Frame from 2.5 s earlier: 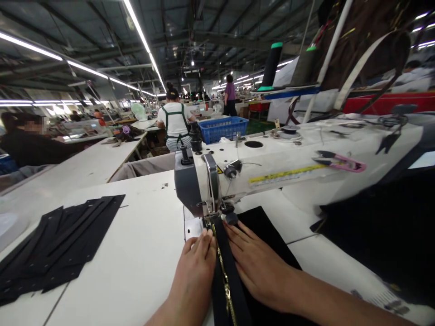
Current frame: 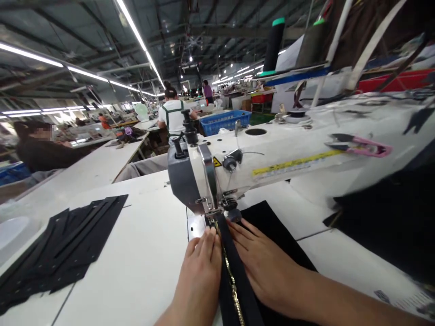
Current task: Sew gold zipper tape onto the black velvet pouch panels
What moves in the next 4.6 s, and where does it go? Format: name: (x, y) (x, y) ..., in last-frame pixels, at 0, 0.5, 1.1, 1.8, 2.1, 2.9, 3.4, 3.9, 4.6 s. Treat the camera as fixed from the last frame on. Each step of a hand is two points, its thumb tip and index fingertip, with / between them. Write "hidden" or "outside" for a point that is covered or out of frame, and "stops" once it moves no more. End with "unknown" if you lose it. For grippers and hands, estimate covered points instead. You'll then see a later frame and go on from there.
black velvet panel with gold zipper strip: (241, 270) (242, 271) (244, 271) (247, 259) (248, 258) (241, 235) (239, 223) (232, 219) (223, 217)
left hand: (213, 253)/(221, 237) (213, 255)/(222, 238) (214, 251)/(223, 237) (207, 264)/(221, 251) (214, 268)/(225, 257) (211, 243)/(219, 236) (208, 234)/(217, 234) (203, 242)/(217, 232) (197, 237)/(212, 238)
right hand: (237, 264)/(213, 237) (239, 265)/(213, 239) (233, 261)/(213, 234) outside/(218, 308) outside/(223, 313) (231, 281)/(216, 269) (226, 258)/(218, 256) (213, 251)/(210, 235) (218, 242)/(215, 245)

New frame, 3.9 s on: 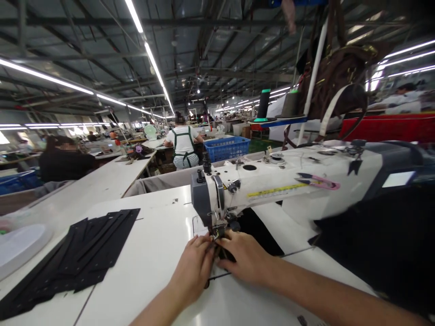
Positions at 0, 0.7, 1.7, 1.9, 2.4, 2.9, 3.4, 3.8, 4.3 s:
left hand: (212, 248)/(223, 241) (208, 244)/(218, 247) (225, 263)/(233, 255) (225, 262)/(233, 256) (222, 266)/(232, 257) (220, 264)/(228, 260) (224, 264)/(229, 260) (221, 257)/(227, 254) (216, 249)/(224, 244)
right hand: (218, 259)/(216, 245) (222, 252)/(220, 256) (231, 234)/(231, 237) (228, 227)/(230, 232) (230, 229)/(232, 233) (239, 262)/(226, 260) (239, 259)/(228, 259) (237, 253)/(228, 257) (234, 244)/(226, 248)

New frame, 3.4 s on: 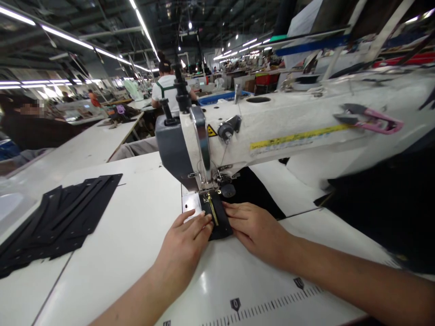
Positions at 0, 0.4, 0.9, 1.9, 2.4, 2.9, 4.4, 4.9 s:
black velvet panel with gold zipper strip: (228, 197) (226, 197) (221, 194) (220, 193) (219, 192) (219, 191) (244, 212) (243, 205)
left hand: (210, 233)/(217, 226) (206, 225)/(215, 220) (202, 216)/(212, 210) (205, 210)/(208, 209) (201, 208)/(207, 209) (200, 206)/(205, 209) (258, 270)/(266, 264) (278, 260)/(288, 253)
right hand: (228, 225)/(216, 225) (227, 218)/(216, 222) (223, 210)/(214, 214) (221, 201)/(215, 204) stops

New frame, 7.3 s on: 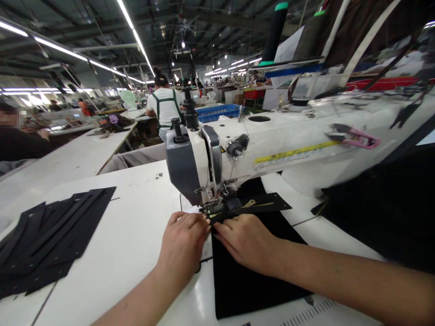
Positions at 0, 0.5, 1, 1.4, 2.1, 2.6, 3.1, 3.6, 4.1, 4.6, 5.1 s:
black velvet panel with gold zipper strip: (246, 222) (248, 218) (251, 216) (246, 215) (243, 213) (243, 217) (240, 265) (257, 275) (245, 270) (252, 268) (248, 262)
left hand: (208, 223)/(212, 224) (208, 228)/(213, 223) (213, 228)/(217, 224) (210, 223)/(212, 223) (207, 218)/(209, 222) (201, 232)/(209, 228) (204, 291)/(218, 275) (227, 298)/(242, 285) (226, 238)/(231, 240) (219, 320)/(238, 325) (209, 257)/(223, 243)
right hand: (220, 235)/(217, 233) (220, 229)/(212, 217) (221, 230)/(214, 217) (220, 226)/(213, 218) (219, 223)/(208, 214) (244, 214)/(235, 206) (265, 311)/(257, 274) (273, 247)/(278, 269) (257, 325)/(244, 311) (257, 202)/(242, 203) (257, 204)/(246, 201)

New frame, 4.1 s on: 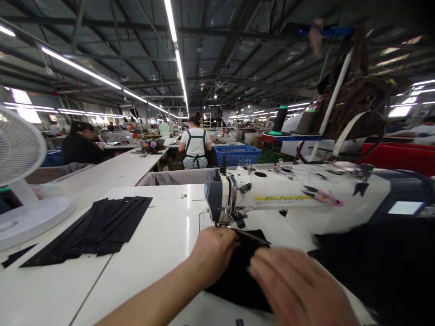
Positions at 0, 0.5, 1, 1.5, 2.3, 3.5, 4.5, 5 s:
black velvet panel with gold zipper strip: (243, 259) (249, 271) (248, 274) (249, 271) (246, 270) (246, 265) (242, 260) (244, 258)
left hand: (234, 242)/(237, 244) (224, 289)/(235, 299) (219, 260)/(230, 255) (221, 263)/(230, 251) (221, 263)/(228, 242) (219, 255)/(228, 240) (220, 251)/(227, 249) (219, 262)/(229, 258)
right hand: (246, 278)/(240, 276) (259, 228)/(248, 228) (260, 232)/(252, 229) (255, 225)/(259, 228) (237, 254)/(228, 241) (229, 247)/(223, 233) (232, 252)/(223, 241) (236, 314)/(228, 284)

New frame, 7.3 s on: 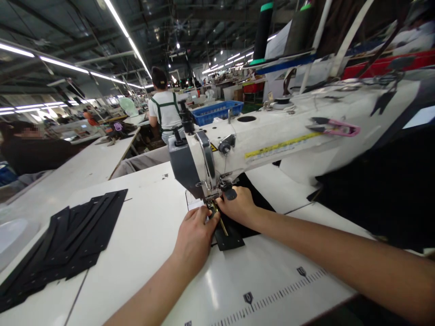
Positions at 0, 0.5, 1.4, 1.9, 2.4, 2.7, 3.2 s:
black velvet panel with gold zipper strip: (231, 211) (230, 202) (233, 206) (227, 200) (227, 202) (226, 199) (224, 197)
left hand: (212, 223)/(220, 213) (215, 244)/(217, 228) (215, 235)/(224, 232) (214, 219)/(219, 217) (213, 228)/(217, 224) (212, 220)/(215, 218) (212, 215)/(214, 214)

